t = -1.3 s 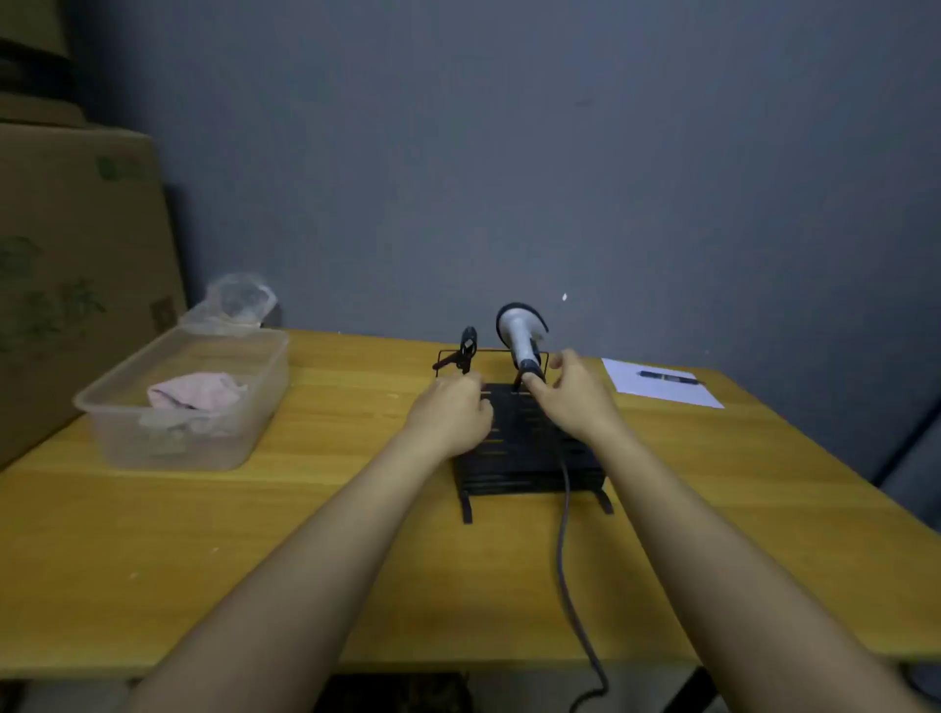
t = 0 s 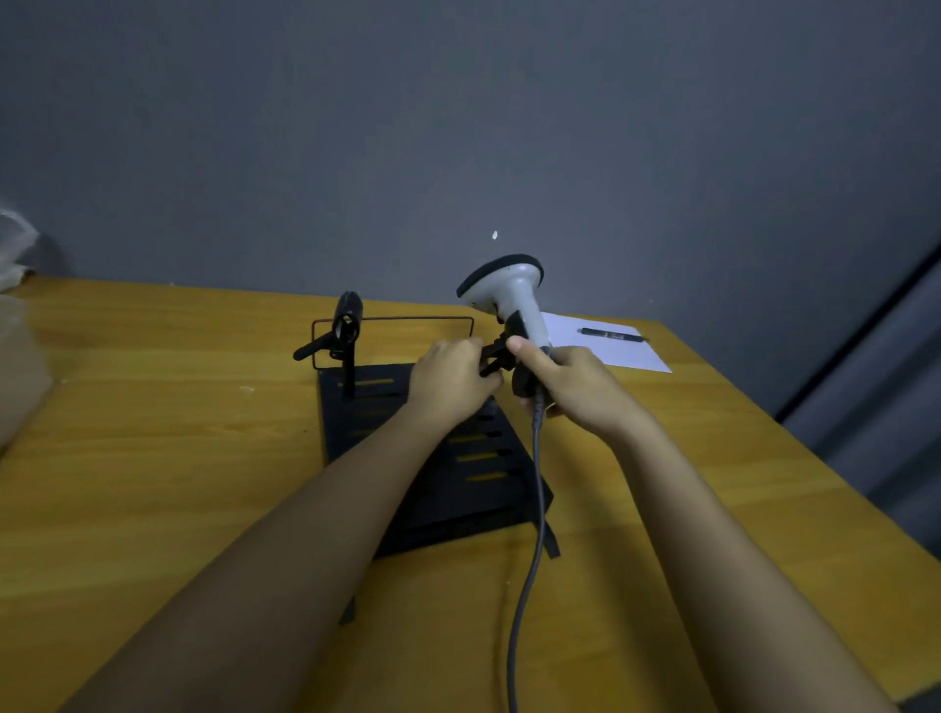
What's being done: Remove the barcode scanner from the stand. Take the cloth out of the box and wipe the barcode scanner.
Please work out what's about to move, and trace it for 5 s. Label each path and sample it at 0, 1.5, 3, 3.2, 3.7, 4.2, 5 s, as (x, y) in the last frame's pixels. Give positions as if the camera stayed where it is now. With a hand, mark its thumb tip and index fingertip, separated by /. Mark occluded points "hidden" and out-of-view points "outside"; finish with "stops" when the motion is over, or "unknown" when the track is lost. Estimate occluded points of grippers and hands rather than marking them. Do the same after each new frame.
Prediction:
gray and black barcode scanner: (516, 306) (313, 353) outside outside outside outside outside
left hand: (496, 364)/(479, 370) (192, 418)/(214, 343) outside outside outside outside (87, 543)/(73, 453)
right hand: (508, 337)/(518, 390) (331, 466)/(345, 506) outside/(70, 458) outside/(25, 404) outside/(57, 390) outside/(84, 359) (107, 549)/(206, 595)

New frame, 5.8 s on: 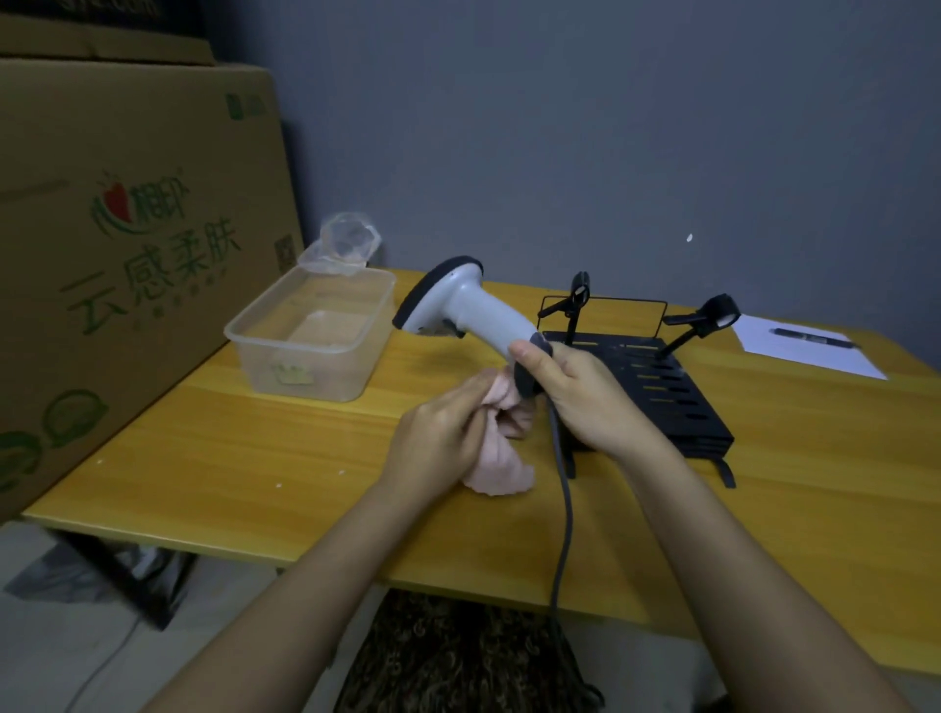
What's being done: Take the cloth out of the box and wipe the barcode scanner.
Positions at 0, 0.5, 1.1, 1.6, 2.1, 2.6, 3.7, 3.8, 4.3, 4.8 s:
gray and black barcode scanner: (473, 312) (476, 334) (465, 349) (453, 347) (431, 340) (454, 332) (485, 336) (485, 329) (484, 325) (463, 315)
pink cloth: (500, 438) (469, 472) (469, 472) (469, 472) (576, 358) (512, 393) (530, 394) (537, 395) (527, 393) (537, 363)
left hand: (485, 409)/(496, 369) (485, 348)/(492, 370) (490, 362)/(488, 382) (475, 370)/(475, 382) (464, 361)/(462, 372) (490, 356)/(487, 363) (515, 370)/(511, 363) (516, 362)/(513, 358) (511, 353)/(510, 349) (511, 331)/(504, 349)
right hand: (513, 342)/(522, 387) (500, 382)/(536, 410) (473, 415)/(520, 421) (531, 408)/(511, 374) (612, 330)/(599, 305) (537, 381)/(509, 314) (509, 308)/(493, 327) (508, 316)/(491, 332) (525, 325)/(500, 333) (498, 401)/(519, 385)

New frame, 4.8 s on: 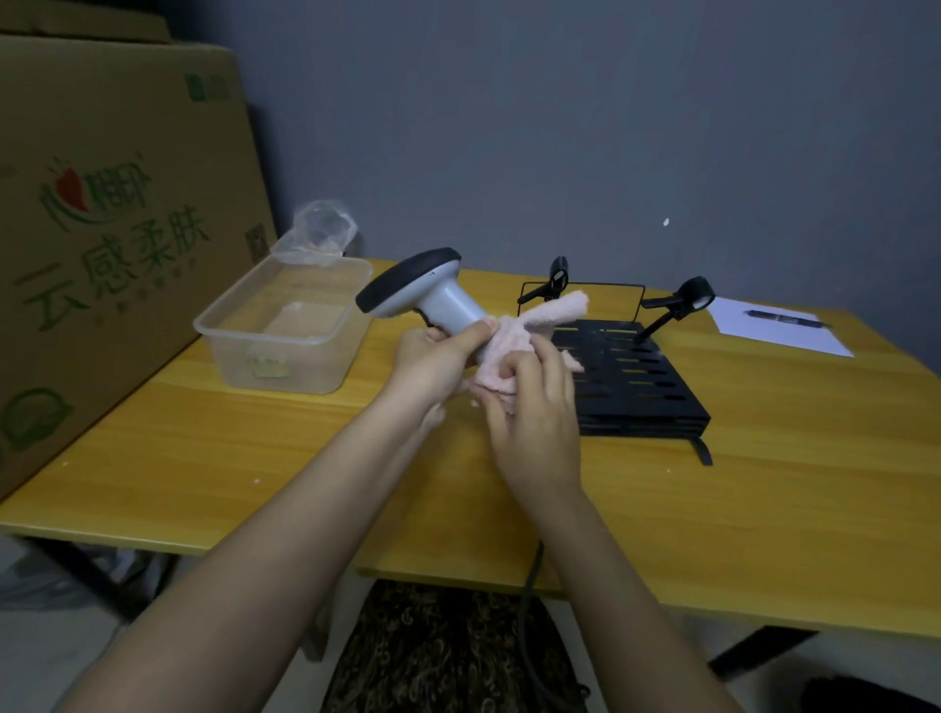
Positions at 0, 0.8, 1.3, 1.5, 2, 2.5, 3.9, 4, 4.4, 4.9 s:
gray and black barcode scanner: (441, 301) (446, 301) (445, 295) (464, 284) (453, 294) (447, 288) (455, 271) (456, 275) (456, 280) (457, 292)
pink cloth: (515, 345) (504, 395) (510, 395) (506, 396) (520, 374) (503, 338) (458, 352) (470, 344) (478, 341) (480, 381)
left hand: (490, 316)/(484, 334) (485, 320)/(475, 334) (484, 313)/(470, 331) (487, 313)/(486, 313) (476, 322)/(478, 325) (494, 321)/(493, 331) (443, 323)/(462, 317) (451, 329)/(466, 323) (453, 344)/(455, 324) (450, 345)/(439, 331)
right hand: (478, 387)/(500, 370) (520, 349)/(500, 341) (527, 349)/(511, 337) (512, 335)/(486, 352) (542, 347)/(524, 360) (516, 304)/(496, 327) (472, 335)/(458, 344) (479, 317)/(463, 342) (467, 350)/(480, 304) (487, 378)/(485, 383)

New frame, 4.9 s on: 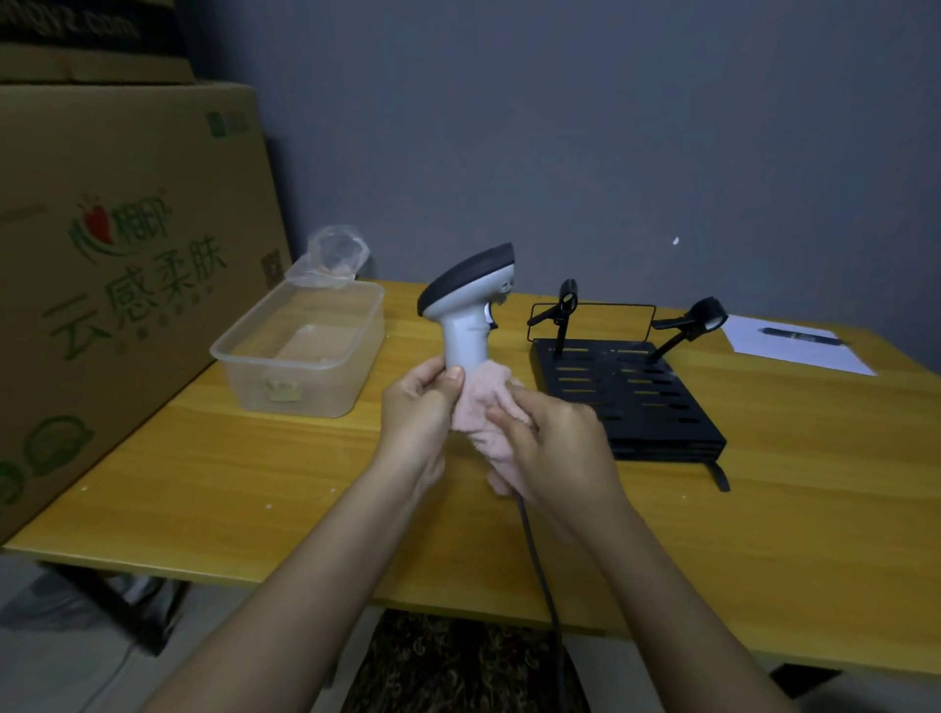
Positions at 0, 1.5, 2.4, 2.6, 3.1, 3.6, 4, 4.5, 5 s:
gray and black barcode scanner: (466, 318) (466, 336) (462, 346) (466, 346) (464, 346) (465, 347) (460, 351) (458, 333) (463, 340)
pink cloth: (488, 410) (555, 415) (526, 314) (502, 309) (527, 308) (517, 310) (524, 308) (534, 335) (526, 305)
left hand: (459, 371)/(448, 356) (454, 376)/(469, 365) (481, 392)/(466, 381) (490, 388)/(475, 378) (484, 389)/(466, 379) (483, 388)/(463, 379) (469, 390)/(448, 380) (461, 368)/(439, 351) (472, 378)/(449, 367)
right hand: (497, 403)/(494, 409) (557, 387)/(553, 367) (538, 303)/(531, 296) (513, 312)/(503, 293) (523, 292)/(513, 284) (519, 292)/(515, 281) (534, 322)/(537, 314) (533, 313)/(535, 311) (524, 281)/(522, 276)

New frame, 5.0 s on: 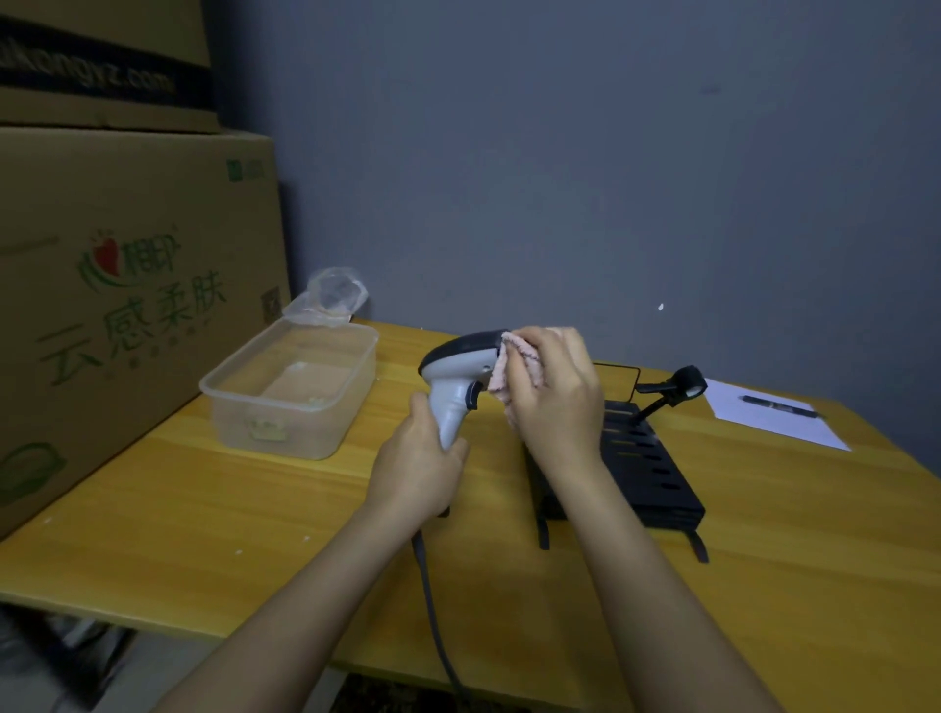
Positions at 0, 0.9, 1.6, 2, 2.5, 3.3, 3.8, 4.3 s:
gray and black barcode scanner: (451, 394) (457, 391) (459, 397) (466, 398) (459, 405) (455, 413) (475, 403) (468, 407)
pink cloth: (515, 366) (522, 351) (557, 365) (570, 387) (570, 411) (536, 391) (547, 376) (545, 381)
left hand: (458, 431)/(437, 419) (468, 429)/(448, 421) (470, 436)/(447, 429) (477, 445)/(463, 434) (472, 452)/(462, 436) (462, 448)/(443, 424) (480, 440)/(460, 426) (474, 445)/(455, 430)
right hand: (514, 344)/(513, 338) (535, 349)/(528, 331) (552, 359)/(549, 347) (572, 362)/(568, 356) (560, 382)/(565, 371) (560, 407)/(544, 406) (558, 383)/(551, 385) (550, 388)/(545, 390)

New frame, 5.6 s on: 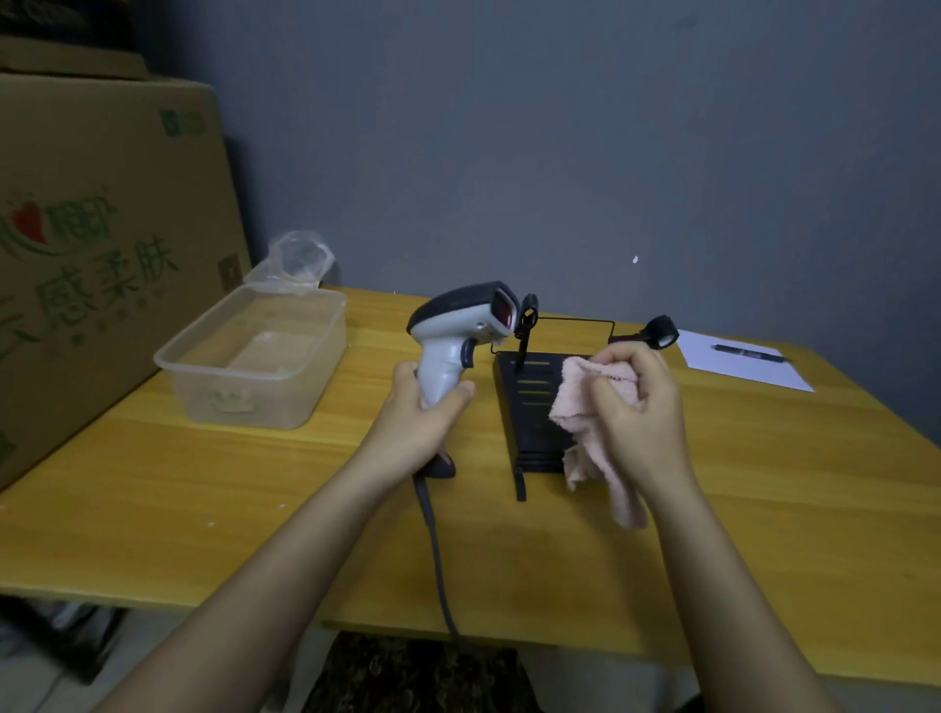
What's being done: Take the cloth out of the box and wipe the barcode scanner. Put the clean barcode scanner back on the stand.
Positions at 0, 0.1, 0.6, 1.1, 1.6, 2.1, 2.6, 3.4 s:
gray and black barcode scanner: (445, 354) (452, 356) (572, 338) (666, 325) (733, 277) (697, 293) (657, 309) (663, 303)
pink cloth: (591, 419) (589, 421) (621, 417) (721, 392) (760, 419) (742, 422) (712, 422) (672, 346)
left hand: (468, 376)/(441, 368) (456, 378)/(445, 367) (574, 370)/(573, 347) (695, 365)/(665, 339) (659, 344)/(631, 302) (642, 351)/(635, 347) (641, 353)/(635, 350) (596, 353)/(578, 337)
right hand: (595, 375)/(591, 366) (599, 380)/(586, 368) (569, 401)/(584, 394) (660, 396)/(674, 409) (721, 317)/(718, 348) (696, 330)/(704, 361) (653, 341)/(676, 367) (658, 322)/(662, 336)

